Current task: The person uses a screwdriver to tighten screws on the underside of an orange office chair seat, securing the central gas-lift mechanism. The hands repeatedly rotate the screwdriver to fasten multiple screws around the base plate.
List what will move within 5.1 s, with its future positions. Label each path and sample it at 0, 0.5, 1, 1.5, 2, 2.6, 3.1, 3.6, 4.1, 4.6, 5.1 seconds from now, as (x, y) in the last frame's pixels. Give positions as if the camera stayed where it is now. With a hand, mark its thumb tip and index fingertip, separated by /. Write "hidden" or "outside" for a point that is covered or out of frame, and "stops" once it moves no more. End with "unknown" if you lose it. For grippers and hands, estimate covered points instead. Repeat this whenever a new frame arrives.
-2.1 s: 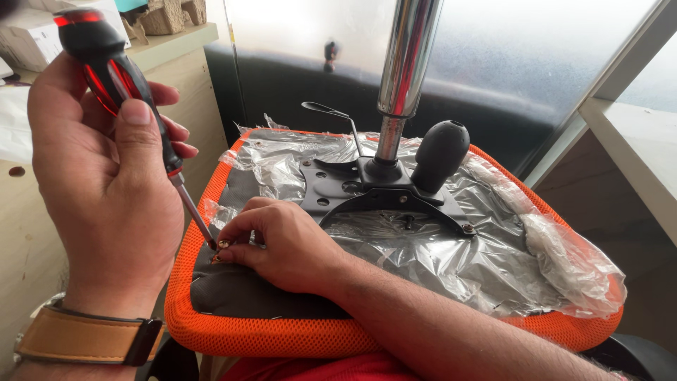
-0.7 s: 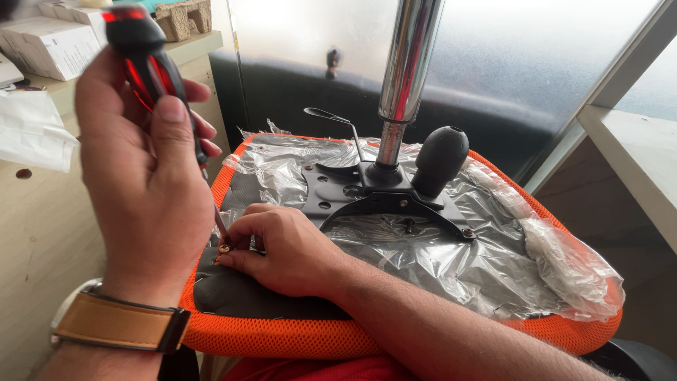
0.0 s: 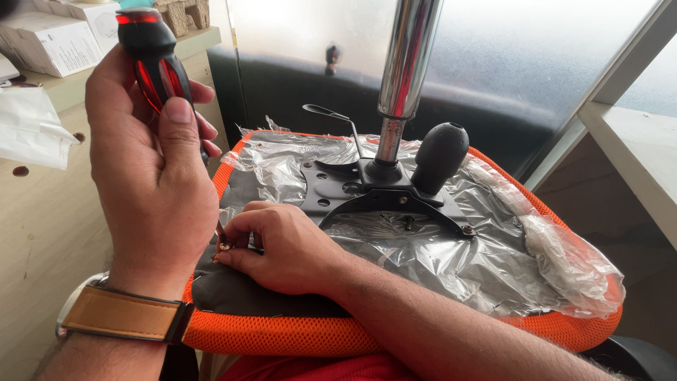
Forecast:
red and black screwdriver: (177, 111) (183, 115) (173, 113) (165, 117) (159, 119) (179, 124) (179, 117) (155, 108) (169, 108) (173, 107) (175, 109)
left hand: (180, 100)/(148, 41) (214, 96)/(170, 66) (188, 86)/(172, 77) (187, 101)/(144, 56) (170, 111)/(129, 49) (163, 131)/(138, 62) (186, 104)/(146, 41) (165, 96)/(128, 43) (178, 99)/(143, 39) (182, 107)/(149, 48) (185, 102)/(151, 36)
right hand: (221, 260)/(228, 247) (217, 262)/(229, 244) (214, 263)/(236, 248) (207, 266)/(233, 250) (217, 259)/(213, 248) (212, 267)/(215, 249) (210, 262)/(233, 246) (214, 260)/(225, 242) stops

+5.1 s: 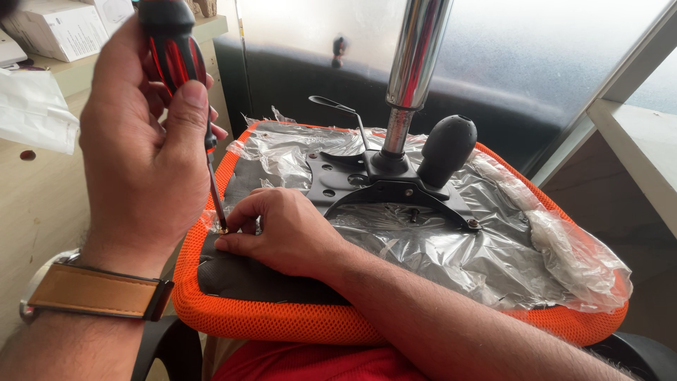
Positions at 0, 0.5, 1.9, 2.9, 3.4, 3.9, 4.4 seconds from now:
red and black screwdriver: (189, 93) (191, 94) (204, 105) (160, 106) (186, 97) (180, 100) (201, 104)
left hand: (199, 86)/(167, 18) (195, 88)/(178, 34) (239, 106)/(168, 53) (194, 89)/(122, 52) (200, 86)/(154, 41) (215, 80)/(156, 30) (230, 99)/(178, 43)
right hand: (220, 247)/(233, 231) (222, 244)/(221, 227) (215, 249)/(229, 234) (217, 247)/(227, 231) (219, 246)/(235, 233) (219, 245)/(222, 230) (215, 245)/(219, 229)

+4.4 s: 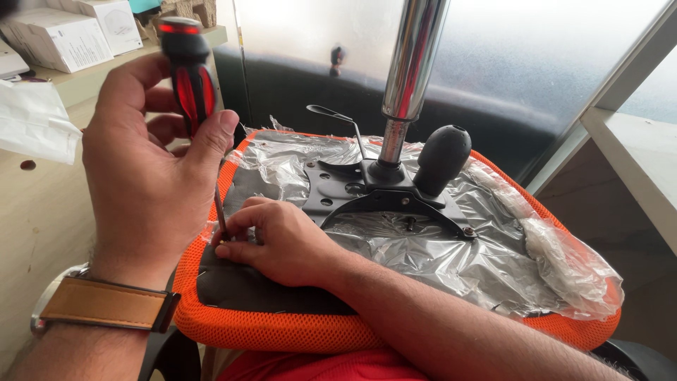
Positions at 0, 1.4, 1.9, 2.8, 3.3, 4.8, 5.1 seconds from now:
red and black screwdriver: (200, 119) (175, 121) (182, 119) (183, 119) (190, 117) (190, 122) (184, 122)
left hand: (228, 113)/(178, 61) (200, 103)/(159, 69) (202, 105)/(162, 64) (204, 101)/(156, 64) (206, 107)/(150, 57) (211, 107)/(141, 53) (218, 104)/(168, 67)

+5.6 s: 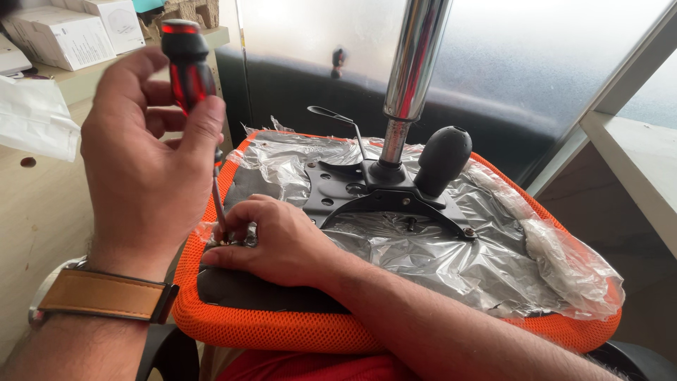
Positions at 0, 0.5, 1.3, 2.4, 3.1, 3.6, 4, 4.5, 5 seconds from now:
red and black screwdriver: (200, 116) (192, 115) (182, 121) (193, 130) (173, 129) (204, 129) (174, 126) stops
left hand: (217, 97)/(177, 57) (199, 97)/(145, 47) (206, 91)/(151, 33) (217, 93)/(157, 34) (194, 85)/(118, 17) (216, 104)/(175, 62) (180, 96)/(139, 66) (200, 106)/(87, 23) (184, 100)/(112, 51)
right hand: (210, 261)/(228, 237) (215, 257)/(221, 239) (216, 255)/(236, 241) (219, 263)/(236, 249) (215, 258)/(220, 241) (212, 262)/(242, 247) (216, 255)/(217, 242) (220, 259)/(212, 249) (217, 260)/(219, 239)

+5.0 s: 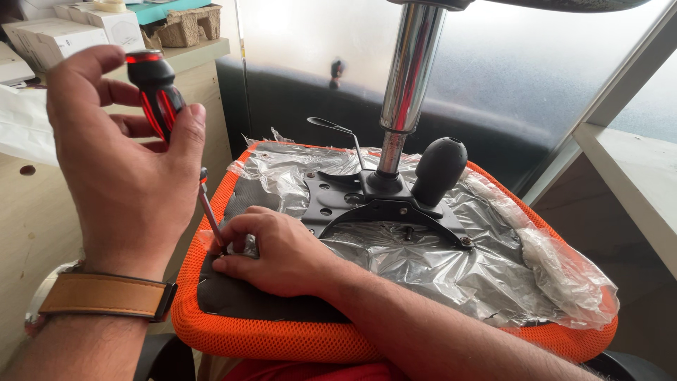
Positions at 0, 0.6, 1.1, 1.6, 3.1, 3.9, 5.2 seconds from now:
red and black screwdriver: (178, 140) (168, 143) (178, 141) (207, 143) (168, 145) (206, 137) (205, 138)
left hand: (188, 113)/(122, 68) (190, 93)/(129, 55) (205, 98)/(151, 56) (212, 106)/(153, 59) (173, 133)/(182, 134) (214, 100)/(208, 92) (195, 98)/(187, 32)
right hand: (217, 268)/(220, 247) (217, 270)/(239, 253) (222, 266)/(238, 255) (218, 269)/(243, 258) (228, 246)/(239, 248) (221, 261)/(220, 251) (219, 255)/(223, 250)

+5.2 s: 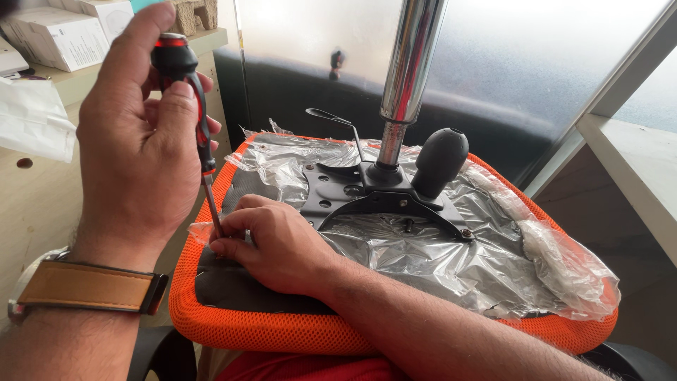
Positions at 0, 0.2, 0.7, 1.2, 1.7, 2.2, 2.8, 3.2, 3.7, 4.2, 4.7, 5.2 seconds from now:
red and black screwdriver: (195, 127) (197, 128) (195, 128) (187, 128) (181, 128) (174, 128) (180, 126) (183, 132) (164, 129) (170, 128) (167, 127) (163, 130)
left hand: (183, 85)/(172, 14) (201, 84)/(183, 26) (220, 82)/(176, 33) (206, 82)/(175, 37) (209, 85)/(162, 32) (190, 86)/(153, 36) (184, 87)/(144, 15) (201, 90)/(157, 10) (185, 85)/(138, 31) (191, 84)/(134, 12) (170, 89)/(118, 25) (155, 96)/(109, 25)
right hand: (214, 248)/(219, 243) (216, 248)/(219, 243) (218, 240)/(211, 233) (214, 245)/(214, 231) (208, 248)/(220, 236) (219, 256)/(217, 242) (214, 252)/(217, 242) (212, 261)/(224, 243) (215, 254)/(221, 241) (210, 253)/(219, 242) (209, 253)/(217, 241) (213, 257)/(213, 238)

